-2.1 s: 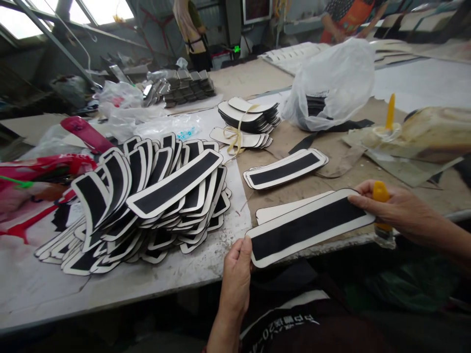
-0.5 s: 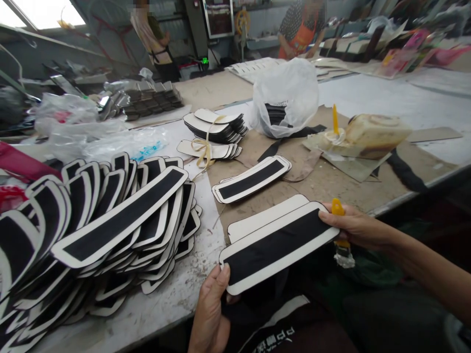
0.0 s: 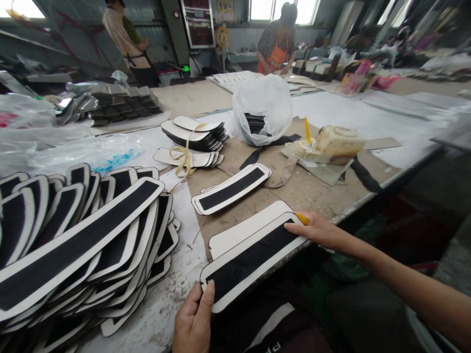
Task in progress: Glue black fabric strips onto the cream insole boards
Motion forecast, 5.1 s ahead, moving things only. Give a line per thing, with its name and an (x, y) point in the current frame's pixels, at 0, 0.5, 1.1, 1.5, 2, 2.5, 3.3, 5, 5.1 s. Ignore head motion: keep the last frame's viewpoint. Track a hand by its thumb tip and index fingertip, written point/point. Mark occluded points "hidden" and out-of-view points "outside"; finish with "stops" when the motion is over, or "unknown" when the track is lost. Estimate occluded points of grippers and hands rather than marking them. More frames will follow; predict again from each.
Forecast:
cream insole board with black strip: (255, 257) (259, 258) (257, 254) (252, 245) (252, 232) (252, 236) (258, 237) (228, 191) (228, 191)
yellow-handled glue brush: (313, 228) (316, 229) (311, 232) (309, 225) (305, 214) (306, 218) (309, 225) (325, 163) (328, 164)
left hand: (216, 281)/(214, 281) (218, 279)/(218, 273) (216, 278)/(216, 284) (210, 264)/(210, 267) (210, 252)/(214, 261) (207, 256)/(211, 256) (207, 261)/(212, 270) unknown
right hand: (286, 225)/(289, 229) (289, 222)/(291, 228) (293, 210)/(298, 225) (285, 204)/(294, 215) (280, 202)/(290, 211) (280, 209)/(288, 214) (288, 209)/(295, 213) (322, 163)/(319, 165) (319, 165)/(317, 167)

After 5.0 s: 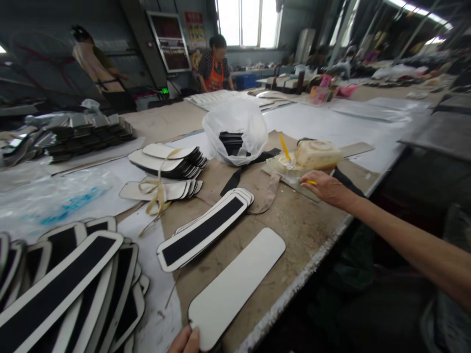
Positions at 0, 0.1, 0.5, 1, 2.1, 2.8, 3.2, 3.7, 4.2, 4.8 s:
cream insole board: hidden hidden (231, 292) (226, 301) (230, 302) (230, 301) (234, 300) (237, 296) (245, 286) (245, 286)
yellow-handled glue brush: (308, 182) (310, 185) (252, 284) (252, 278) (252, 323) (247, 297) (259, 295) (254, 350) (298, 335) outside
right hand: (305, 184)/(303, 184) (302, 187)/(300, 188) (256, 272)/(251, 274) (248, 271)/(252, 272) (247, 329)/(243, 324) (243, 298)/(246, 293) (255, 296)/(256, 295) outside (281, 316)/(283, 338) outside

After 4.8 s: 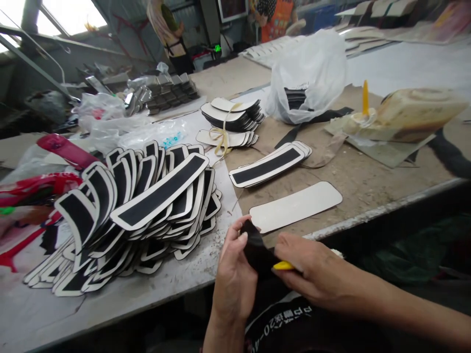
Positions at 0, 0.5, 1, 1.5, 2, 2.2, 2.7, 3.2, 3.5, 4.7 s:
cream insole board: (296, 206) (296, 206) (296, 206) (291, 204) (292, 203) (292, 203) (285, 207) (284, 213) (284, 213) (293, 208)
yellow-handled glue brush: (302, 263) (326, 253) (316, 239) (280, 202) (277, 205) (277, 205) (339, 188) (342, 187) (340, 187) (356, 195)
black fabric strip: (259, 251) (281, 260) (291, 253) (293, 223) (294, 223) (295, 223) (290, 211) (285, 213) (284, 213) (292, 208)
left hand: (245, 235)/(248, 220) (263, 239)/(259, 240) (275, 239)/(278, 245) (251, 219)/(252, 218) (252, 221)/(256, 218) (257, 214)/(257, 218) (255, 214)/(253, 221) (258, 217)/(253, 221) (258, 215)/(253, 220) (247, 216)/(251, 221)
right hand: (280, 269)/(279, 272) (316, 274)/(311, 270) (294, 242)/(308, 252) (266, 211)/(276, 216) (266, 207)/(272, 213) (266, 208)/(272, 214) (319, 196)/(327, 202) (319, 189)/(325, 191) (318, 189)/(323, 192) (321, 186)/(342, 192)

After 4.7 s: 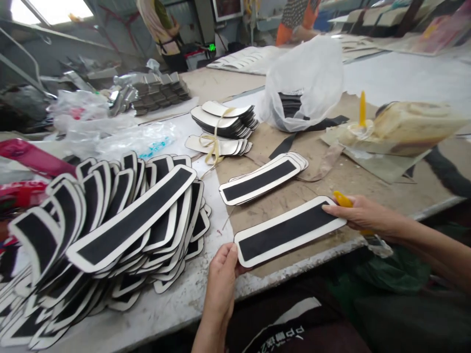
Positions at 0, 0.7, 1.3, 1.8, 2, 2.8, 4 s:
cream insole board: (290, 230) (286, 249) (282, 252) (284, 250) (285, 250) (285, 249) (271, 216)
yellow-handled glue brush: (359, 222) (363, 251) (363, 255) (363, 257) (362, 258) (362, 256) (343, 198)
black fabric strip: (288, 230) (286, 250) (282, 253) (284, 251) (285, 251) (285, 250) (271, 216)
left hand: (238, 243)/(244, 247) (236, 257)/(238, 247) (232, 255)/(236, 253) (233, 252)/(237, 253) (232, 251)/(237, 251) (239, 257)/(238, 252) (227, 222)/(230, 221)
right hand: (321, 208)/(342, 215) (332, 229)/(342, 234) (325, 235)/(340, 244) (325, 236)/(338, 246) (325, 238)/(343, 248) (333, 228)/(341, 237) (311, 181)/(320, 192)

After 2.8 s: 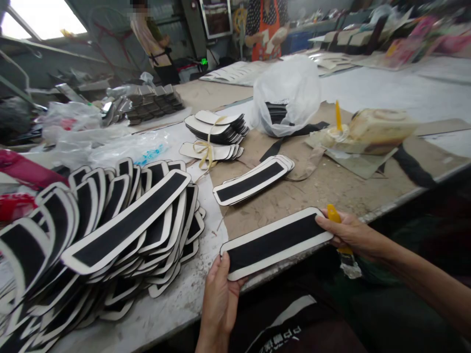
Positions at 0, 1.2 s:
cream insole board: (276, 242) (262, 212)
yellow-handled glue brush: (343, 242) (324, 191)
black fabric strip: (276, 242) (262, 212)
left hand: (233, 253)/(232, 248) (221, 220)/(225, 220)
right hand: (317, 219)/(325, 227) (296, 178)/(305, 188)

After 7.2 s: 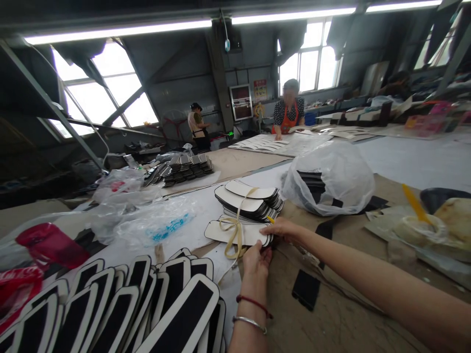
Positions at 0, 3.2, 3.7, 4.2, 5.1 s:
yellow-handled glue brush: (288, 235) outside outside outside outside
small stack of plain cream boards: (238, 233) outside outside outside outside
right hand: (261, 232)/(271, 232) outside/(459, 216) outside outside outside

